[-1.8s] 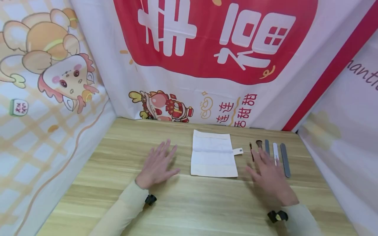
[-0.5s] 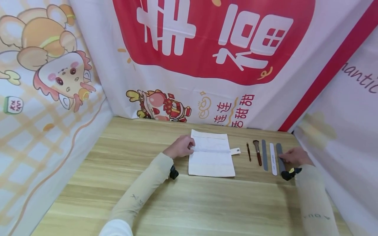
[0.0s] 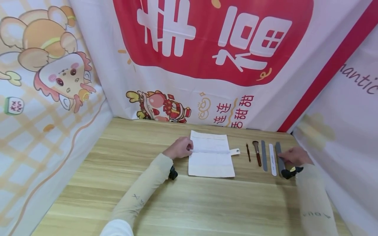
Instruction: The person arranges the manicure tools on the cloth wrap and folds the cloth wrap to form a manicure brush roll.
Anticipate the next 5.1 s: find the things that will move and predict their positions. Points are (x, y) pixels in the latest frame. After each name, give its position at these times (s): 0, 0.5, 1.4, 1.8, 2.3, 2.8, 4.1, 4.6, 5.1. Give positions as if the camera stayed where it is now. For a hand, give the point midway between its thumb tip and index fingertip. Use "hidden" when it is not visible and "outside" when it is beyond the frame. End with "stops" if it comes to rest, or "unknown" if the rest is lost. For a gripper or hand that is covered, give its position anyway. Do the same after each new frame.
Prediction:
wide gray nail file: (280, 157) (268, 141) (205, 131) (200, 131) (196, 137) (196, 145) (196, 152) (196, 155) (196, 155)
left hand: (189, 151) (189, 151) (189, 150) (189, 149) (189, 148) (190, 147) (189, 148) (193, 147) (199, 149)
right hand: (279, 156) (264, 140) (204, 128) (198, 128) (194, 133) (193, 141) (193, 145) (215, 140) (269, 146)

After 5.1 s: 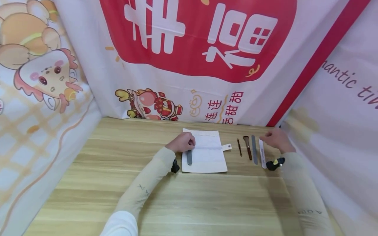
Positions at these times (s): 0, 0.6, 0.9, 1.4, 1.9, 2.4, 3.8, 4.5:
white nail file: (262, 153) (263, 153) (262, 152) (262, 152) (264, 148) (238, 137) (195, 136) (196, 144)
right hand: (258, 141) (261, 152) (260, 152) (260, 152) (261, 146) (236, 134) (194, 134) (195, 141)

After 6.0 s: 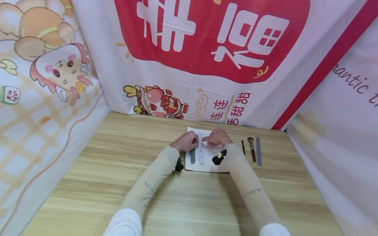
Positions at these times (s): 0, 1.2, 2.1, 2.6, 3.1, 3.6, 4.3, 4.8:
narrow gray nail file: (259, 151) (259, 151) (258, 149) (264, 144) (245, 134) (216, 128) (210, 130) (207, 140)
left hand: (195, 144) (203, 147) stops
right hand: (203, 142) (259, 150) (256, 150) (260, 141) (241, 130) (214, 126) (208, 129) (206, 137)

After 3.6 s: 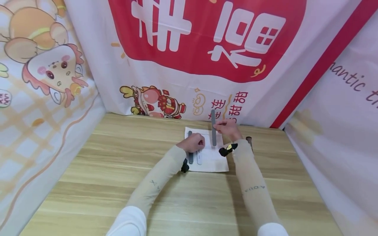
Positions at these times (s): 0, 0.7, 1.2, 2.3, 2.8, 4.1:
narrow gray nail file: (214, 128) (208, 130) (205, 140) (206, 146) (206, 149) (207, 153)
right hand: (212, 126) (206, 129) (204, 137) (203, 140) (204, 143) (241, 146)

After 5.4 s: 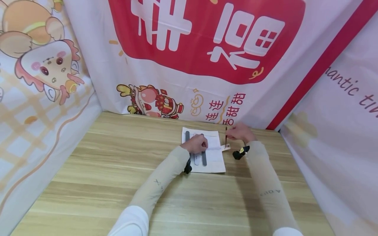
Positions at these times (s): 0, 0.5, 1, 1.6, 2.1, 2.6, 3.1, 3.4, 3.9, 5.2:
thin nail brush: (226, 137) (208, 136) (207, 137) (208, 147) (209, 150) (209, 153) stops
wide dusting brush with brown handle: (248, 150) (248, 150) (248, 150) (248, 150) (248, 150) (248, 150) (248, 150) (249, 150) (246, 148) (214, 132)
right hand: (224, 135) (207, 134) (205, 136) (206, 143) (207, 143) (220, 138) (248, 144) (244, 147) (244, 145) (211, 129)

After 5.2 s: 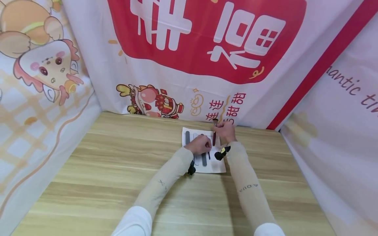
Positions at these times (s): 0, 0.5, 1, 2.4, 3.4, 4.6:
wide dusting brush with brown handle: (214, 132) (212, 139) (212, 143) (213, 151) stops
left hand: (208, 149) (207, 149) (207, 149) (207, 149) (183, 135) (174, 154)
right hand: (212, 129) (210, 136) (211, 139) (211, 142) (210, 168) (219, 166)

